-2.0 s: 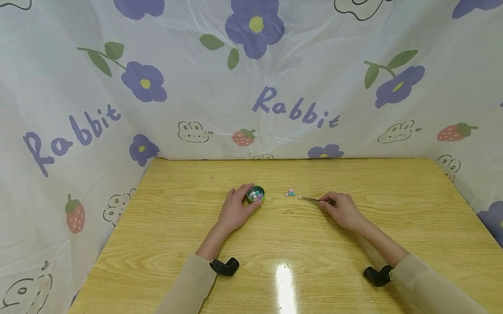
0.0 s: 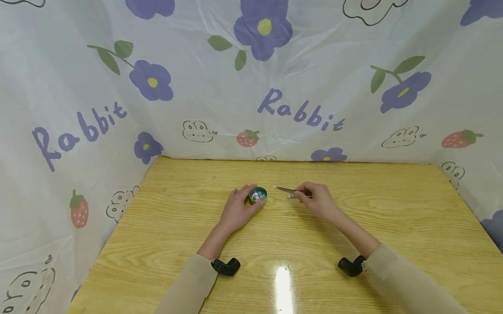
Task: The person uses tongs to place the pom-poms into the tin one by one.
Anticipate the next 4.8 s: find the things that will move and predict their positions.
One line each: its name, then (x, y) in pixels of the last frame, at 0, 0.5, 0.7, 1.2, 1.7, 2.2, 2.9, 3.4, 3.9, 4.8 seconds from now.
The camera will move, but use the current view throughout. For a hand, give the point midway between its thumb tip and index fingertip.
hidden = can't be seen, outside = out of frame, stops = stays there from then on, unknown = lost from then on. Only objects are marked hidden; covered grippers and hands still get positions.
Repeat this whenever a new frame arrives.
metal tweezers: (292, 191) (282, 193) (279, 194) (276, 195) (276, 195) (279, 196) (287, 194) (293, 195) (301, 195) (309, 196)
pale yellow pom-pom: (275, 187) (264, 190) (263, 193) hidden hidden hidden hidden hidden hidden hidden
right hand: (287, 193) (277, 195) (274, 196) (270, 197) (270, 197) (274, 197) (280, 196) (287, 196) (296, 196) (304, 197)

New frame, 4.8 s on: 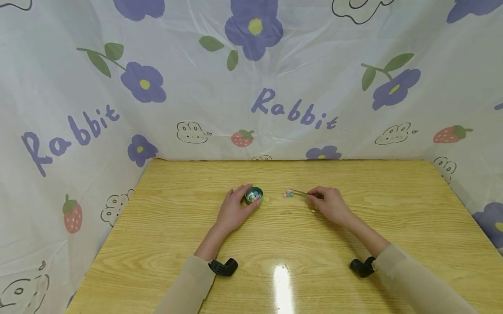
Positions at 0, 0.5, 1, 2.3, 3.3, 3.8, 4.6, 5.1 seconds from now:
metal tweezers: (305, 194) (306, 195) (306, 195) (306, 191) (292, 184) (284, 188) (276, 195) (277, 195)
pink pom-pom: (288, 191) (288, 191) (289, 190) (290, 186) (276, 179) (268, 183) (259, 192) (256, 197)
right hand: (300, 195) (300, 196) (299, 195) (300, 192) (287, 186) (279, 189) (271, 197) (271, 196)

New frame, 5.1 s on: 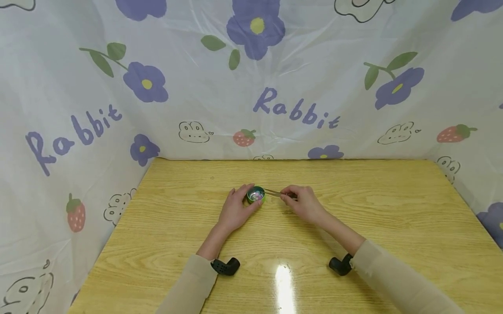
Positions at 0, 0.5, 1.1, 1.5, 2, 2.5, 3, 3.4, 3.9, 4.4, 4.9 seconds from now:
metal tweezers: (279, 194) (286, 193) (295, 194) (304, 197) (310, 199) (310, 199) (309, 199) (310, 199) (312, 195) (308, 192) (301, 188)
teal pom-pom: (293, 194) (293, 194) (293, 194) (293, 194) (293, 194) (293, 194) (293, 194) (293, 194) (296, 190) (292, 185) (285, 183)
right hand: (273, 196) (280, 195) (288, 196) (297, 198) (303, 199) (304, 199) (304, 200) (304, 199) (305, 196) (301, 193) (295, 190)

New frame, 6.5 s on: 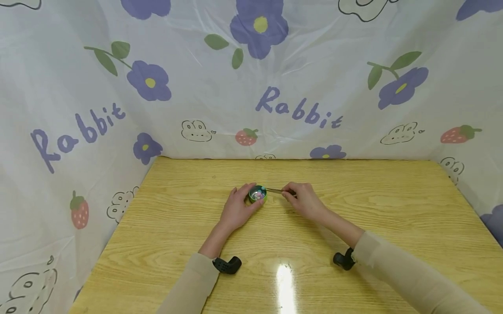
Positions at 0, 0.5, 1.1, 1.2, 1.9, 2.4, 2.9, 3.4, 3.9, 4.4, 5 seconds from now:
metal tweezers: (279, 191) (279, 191) (285, 192) (287, 192) (302, 193) (309, 196) (309, 196) (309, 196) (308, 196) (309, 196) (306, 192)
right hand: (274, 193) (273, 193) (277, 193) (279, 193) (296, 193) (304, 197) (304, 197) (302, 197) (303, 197) (303, 197) (299, 193)

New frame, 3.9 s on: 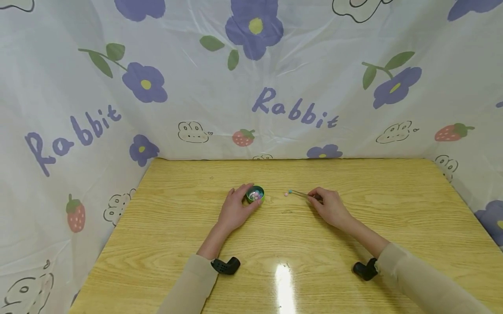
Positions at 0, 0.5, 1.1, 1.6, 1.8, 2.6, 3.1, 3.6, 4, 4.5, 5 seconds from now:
metal tweezers: (306, 195) (306, 195) (303, 191) (295, 189) (294, 188) (277, 193) (277, 194) (280, 193) (287, 194) (298, 195) (304, 195)
blue pom-pom: (290, 191) (291, 191) (287, 187) (280, 184) (277, 185) (260, 190) hidden hidden hidden hidden hidden
right hand: (300, 197) (301, 197) (297, 192) (289, 191) (287, 191) (271, 195) (270, 196) (274, 194) (281, 195) (291, 195) (296, 196)

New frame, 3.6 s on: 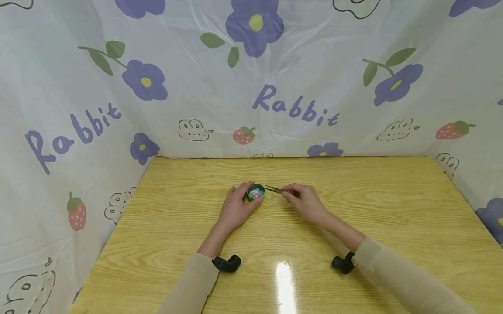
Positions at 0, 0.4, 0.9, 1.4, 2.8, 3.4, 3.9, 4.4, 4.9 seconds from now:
metal tweezers: (281, 191) (288, 192) (299, 193) (304, 193) (303, 195) (304, 195) (298, 191) (291, 189) (282, 191)
pale pink pom-pom: (286, 192) (286, 192) (286, 192) (286, 192) (287, 192) (287, 192) (280, 186) (274, 186) (265, 187)
right hand: (274, 192) (282, 193) (292, 193) (297, 194) (298, 196) (298, 195) (292, 192) (286, 191) (277, 192)

